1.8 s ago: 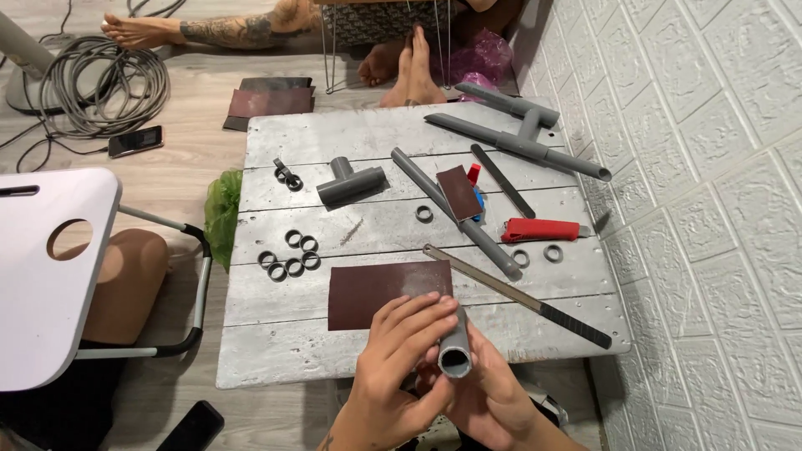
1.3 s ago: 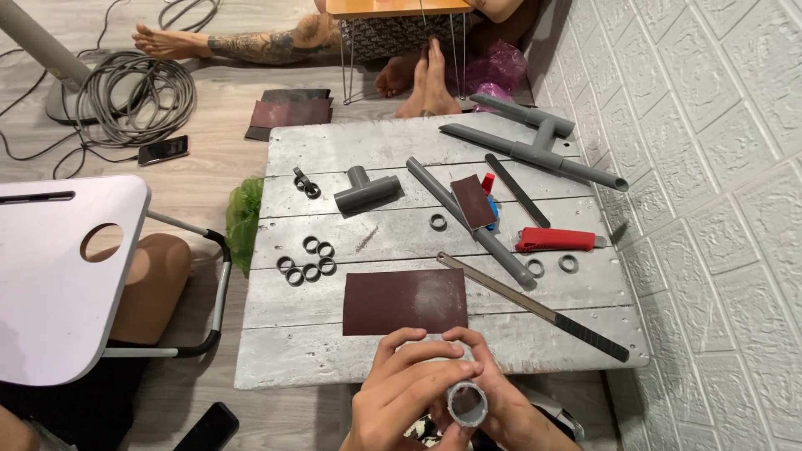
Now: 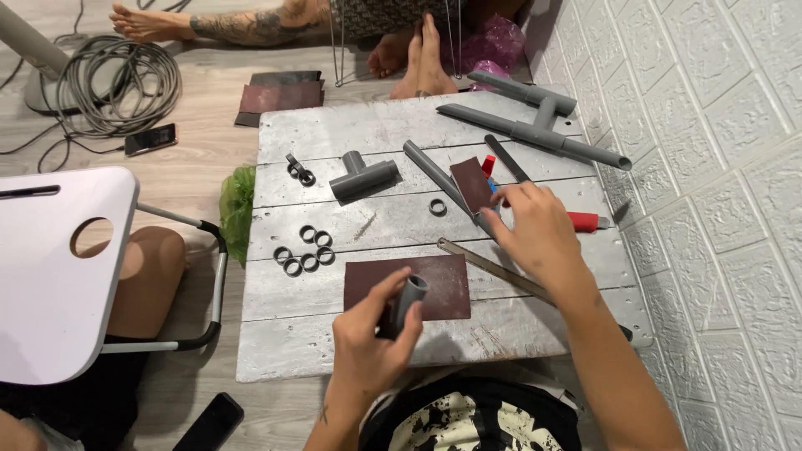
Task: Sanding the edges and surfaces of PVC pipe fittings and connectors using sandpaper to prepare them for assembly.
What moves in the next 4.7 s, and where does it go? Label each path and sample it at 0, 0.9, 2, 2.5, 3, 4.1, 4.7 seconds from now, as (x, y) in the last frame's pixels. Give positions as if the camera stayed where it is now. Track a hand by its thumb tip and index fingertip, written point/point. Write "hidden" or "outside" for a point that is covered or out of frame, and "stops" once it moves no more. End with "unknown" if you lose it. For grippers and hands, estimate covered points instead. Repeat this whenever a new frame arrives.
short gray PVC pipe: (405, 304) (410, 194) (409, 199) (404, 196) (389, 179) (410, 195) (414, 196)
small folded brown sandpaper piece: (471, 184) (443, 180) (430, 184) (431, 183) (433, 181) (427, 177) (433, 174)
left hand: (417, 304)/(406, 266) (427, 191)/(423, 174) (427, 196)/(420, 186) (425, 194)/(418, 181) (404, 177)/(400, 164) (427, 194)/(425, 183) (432, 193)/(429, 182)
right hand: (486, 214)/(495, 201) (448, 192)/(460, 197) (445, 186)/(418, 185) (460, 194)/(424, 182) (463, 193)/(430, 168) (433, 197)/(415, 162) (445, 188)/(424, 157)

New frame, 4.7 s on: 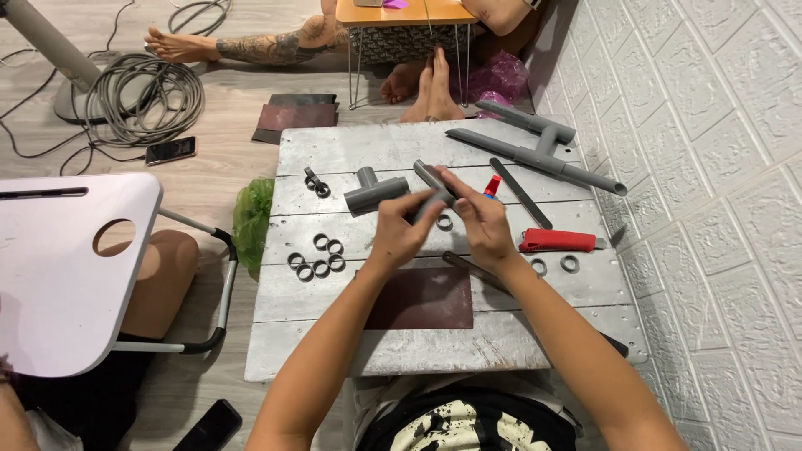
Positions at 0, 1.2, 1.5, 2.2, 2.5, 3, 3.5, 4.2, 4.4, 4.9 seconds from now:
short gray PVC pipe: (427, 207) (424, 194) (422, 195) (419, 195) (407, 192) (396, 189) (424, 199) stops
small folded brown sandpaper piece: (449, 185) (447, 180) (450, 182) (453, 182) (444, 183) (436, 185) (466, 176) (458, 177) stops
left hand: (445, 205)/(442, 195) (430, 190)/(426, 176) (431, 191)/(423, 177) (429, 190)/(425, 175) (438, 198)/(430, 180) (424, 184)/(420, 181) (436, 194)/(442, 185) (446, 199)/(448, 186) (446, 200)/(447, 186) (441, 200)/(446, 194)
right hand: (458, 199)/(439, 171) (462, 193)/(445, 176) (458, 203)/(446, 183) (445, 201)/(446, 183) (444, 203)/(438, 190) (440, 214)/(426, 184) (474, 189)/(447, 179) (465, 192)/(441, 179) (460, 197)/(440, 175) (458, 200)/(437, 177)

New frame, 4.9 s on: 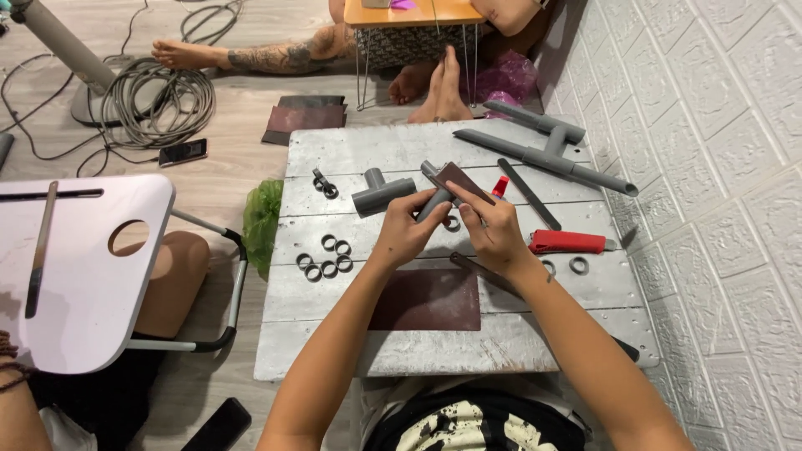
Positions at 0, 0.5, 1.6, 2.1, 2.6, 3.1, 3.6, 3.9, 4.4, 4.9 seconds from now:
short gray PVC pipe: (432, 205) (424, 200) (419, 210) (418, 213) (420, 214) (421, 217) (426, 204) (425, 206) (428, 208) (433, 210)
left hand: (448, 202)/(452, 196) (436, 197)/(443, 188) (420, 191)/(432, 187) (414, 189)/(437, 188) (415, 189)/(429, 177) (416, 189)/(426, 182) (437, 199)/(439, 187) (441, 205)/(439, 190) (447, 210)/(444, 194) (450, 214)/(445, 198)
right hand: (463, 202)/(443, 180) (466, 207)/(442, 183) (467, 210)/(442, 187) (454, 218)/(438, 188) (459, 208)/(445, 183) (469, 212)/(455, 180) (466, 205)/(444, 177) (460, 211)/(442, 182) (458, 204)/(441, 175) (464, 203)/(444, 180)

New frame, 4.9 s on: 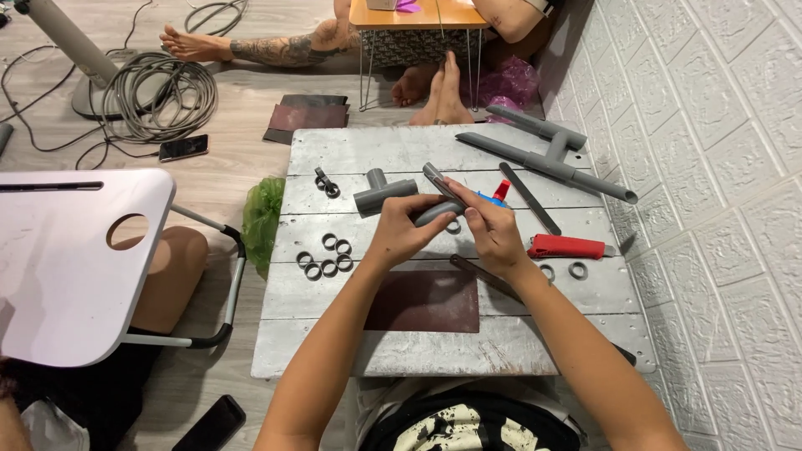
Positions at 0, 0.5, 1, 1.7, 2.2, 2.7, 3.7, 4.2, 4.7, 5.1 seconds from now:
short gray PVC pipe: (436, 213) (435, 211) (425, 206) (434, 215) (427, 211) (431, 214) (398, 209) (484, 271) (482, 277) (525, 275)
small folded brown sandpaper piece: (456, 194) (457, 194) (457, 197) (451, 197) (454, 199) (448, 199) (495, 197) stops
left hand: (452, 217)/(447, 201) (451, 213)/(446, 196) (446, 207)/(439, 188) (448, 217)/(448, 200) (446, 211)/(447, 201) (451, 214)/(449, 216) (395, 196)/(381, 173) (392, 289)/(399, 309) (457, 298)/(442, 265) (415, 304)/(407, 274)
right hand: (468, 207)/(447, 183) (465, 205)/(446, 181) (471, 209)/(451, 188) (466, 210)/(445, 191) (474, 209)/(453, 195) (466, 210)/(445, 192) (453, 237)/(441, 203) (477, 285)/(496, 259) (473, 288)/(465, 265) (508, 289)/(537, 260)

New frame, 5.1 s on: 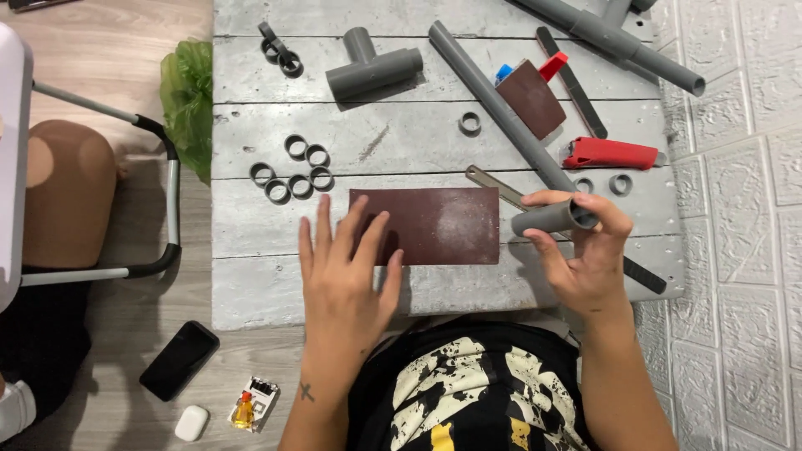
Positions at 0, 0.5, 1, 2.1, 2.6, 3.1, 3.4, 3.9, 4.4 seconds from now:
short gray PVC pipe: (553, 218) (572, 231) (576, 229) (514, 239) (481, 238) (476, 242) (474, 234) (475, 243) (476, 242)
large maroon sandpaper sheet: (424, 227) (403, 234) (364, 204) (410, 235) (422, 244) stops
left hand: (398, 251)/(386, 214) (384, 266)/(388, 223) (333, 230)/(318, 201) (418, 271)/(411, 228) (435, 266)/(420, 227) stops
right hand: (524, 232)/(577, 200) (548, 238)/(588, 206) (551, 243)/(593, 205) (491, 251)/(513, 221) (463, 253)/(457, 228) (466, 256)/(454, 235) (464, 249)/(457, 224) stops

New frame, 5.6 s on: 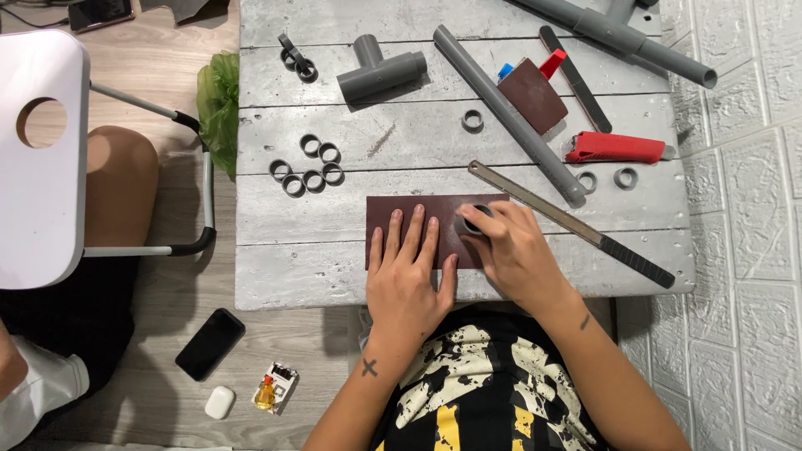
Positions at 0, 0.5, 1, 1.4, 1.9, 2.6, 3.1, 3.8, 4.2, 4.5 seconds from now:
short gray PVC pipe: (472, 219) (494, 247) (495, 243) (474, 215) (467, 210) (480, 235) (472, 228) (492, 245) (485, 235) (466, 218)
right hand: (462, 232)/(460, 206) (481, 258)/(485, 229) (480, 254)/(485, 225) (465, 229)/(465, 200) (458, 223)/(457, 193) (470, 248)/(472, 220) (465, 242)/(460, 213) (482, 253)/(477, 226) (479, 243)/(470, 224) (464, 227)/(453, 206)

